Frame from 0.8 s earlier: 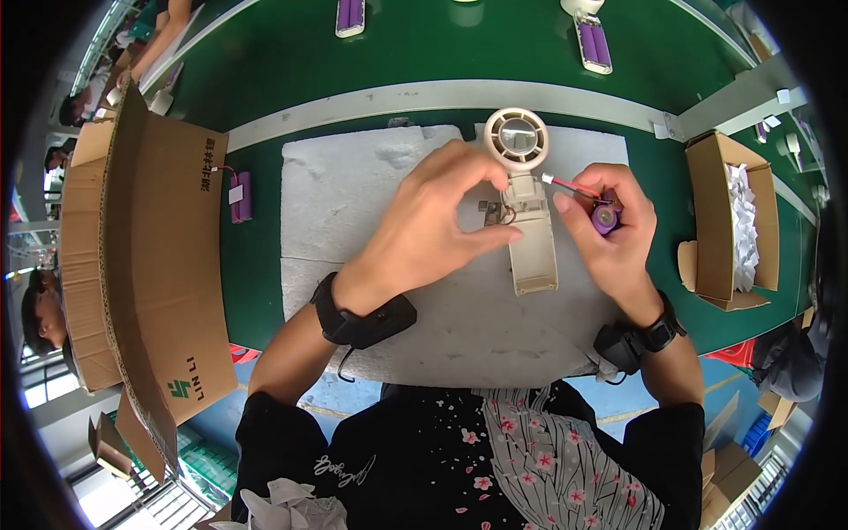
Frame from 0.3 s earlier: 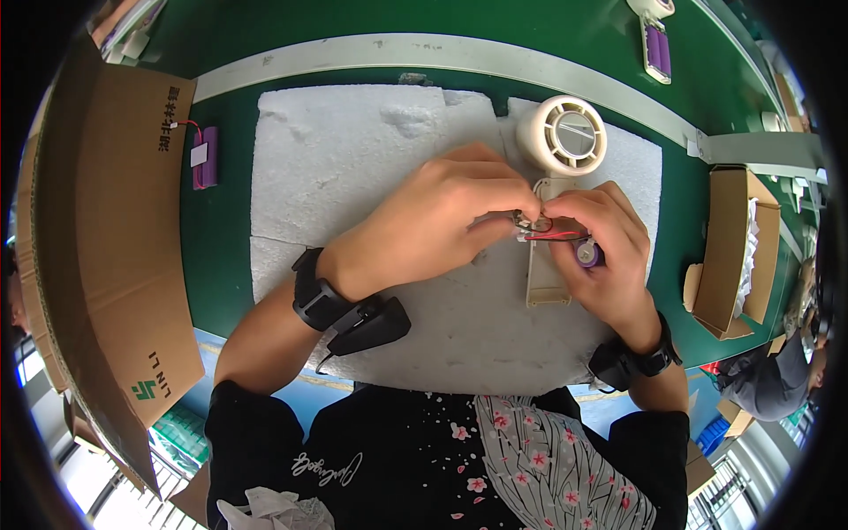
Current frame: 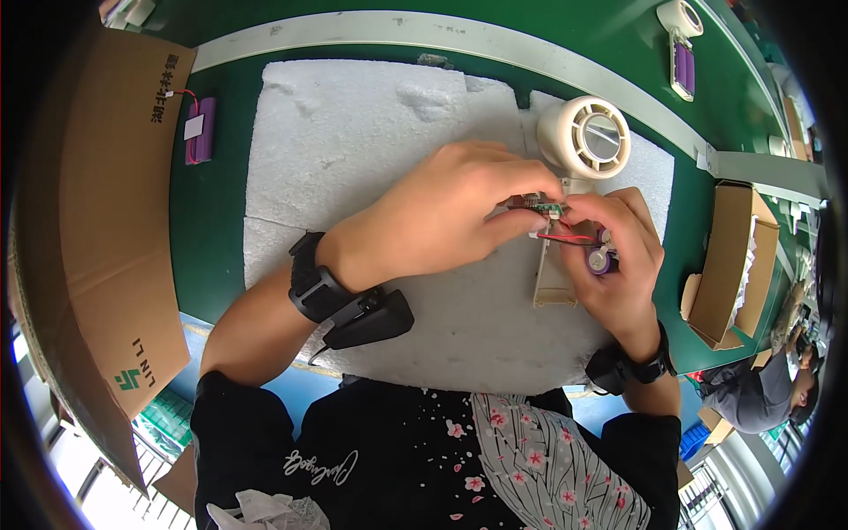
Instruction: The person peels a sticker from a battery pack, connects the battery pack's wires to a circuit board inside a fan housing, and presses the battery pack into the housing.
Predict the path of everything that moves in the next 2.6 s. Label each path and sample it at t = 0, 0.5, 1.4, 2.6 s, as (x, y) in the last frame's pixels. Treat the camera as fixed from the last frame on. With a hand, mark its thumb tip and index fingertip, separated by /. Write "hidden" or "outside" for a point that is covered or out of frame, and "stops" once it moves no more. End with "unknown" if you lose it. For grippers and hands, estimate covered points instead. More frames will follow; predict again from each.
purple battery pack with wires: (603, 256) (593, 264) (588, 281) (600, 277)
small green circuit board: (545, 207) (544, 218) (540, 232) (557, 227)
left hand: (530, 226)/(554, 203) (534, 227)/(558, 213) (543, 243)/(580, 231) (525, 234)/(576, 201)
right hand: (569, 234)/(571, 203) (565, 234)/(576, 195) (556, 255)/(572, 186) (575, 239)/(570, 215)

